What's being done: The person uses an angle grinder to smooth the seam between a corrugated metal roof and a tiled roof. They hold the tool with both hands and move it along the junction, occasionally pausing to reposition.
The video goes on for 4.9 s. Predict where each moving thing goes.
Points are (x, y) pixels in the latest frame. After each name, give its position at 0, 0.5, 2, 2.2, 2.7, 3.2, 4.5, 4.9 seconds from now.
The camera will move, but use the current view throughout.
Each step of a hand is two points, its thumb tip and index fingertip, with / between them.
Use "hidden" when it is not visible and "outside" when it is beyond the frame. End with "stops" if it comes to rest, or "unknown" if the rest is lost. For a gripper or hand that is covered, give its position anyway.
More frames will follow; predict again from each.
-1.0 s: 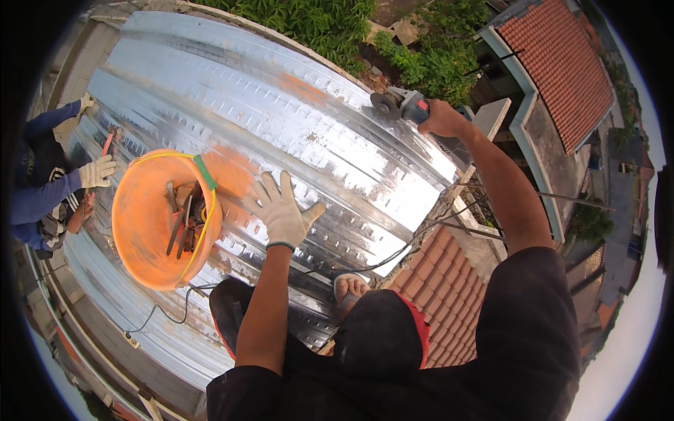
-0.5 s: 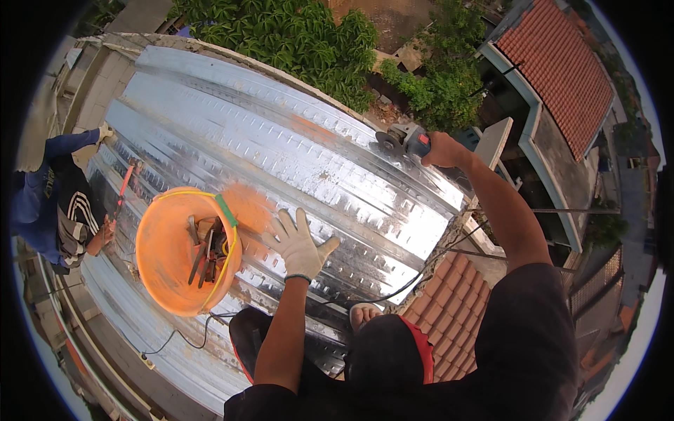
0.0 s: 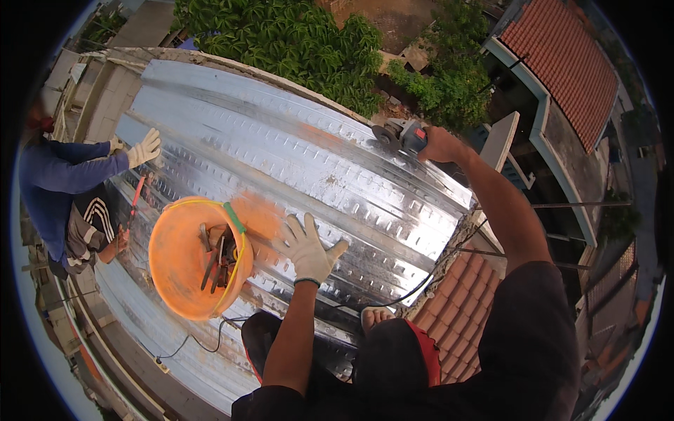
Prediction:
gray corded angle grinder: (417, 138) (421, 143) (418, 135) (410, 130) (407, 127) (405, 126) (403, 122) (422, 103)
right hand: (422, 158)/(427, 143) (425, 160)/(429, 144) (421, 154)/(426, 138) (414, 149)/(418, 135) (410, 146)/(416, 133) (408, 146)/(415, 132) (406, 140)/(410, 129) (411, 121)/(419, 120)

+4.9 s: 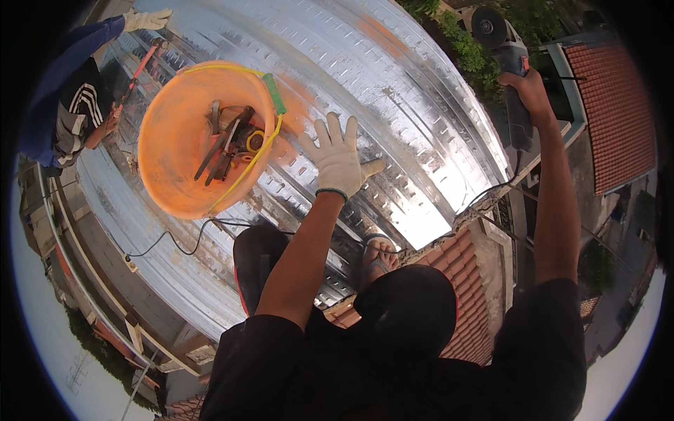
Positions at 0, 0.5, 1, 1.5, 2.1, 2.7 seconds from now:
gray corded angle grinder: (513, 65) (545, 136) (535, 126) (477, 62) (474, 55) (474, 55)
right hand: (497, 74)/(500, 78) (533, 129)/(527, 134) (522, 141)/(525, 143) (473, 81)/(483, 82) (471, 75)/(481, 75) (470, 75)/(481, 72)

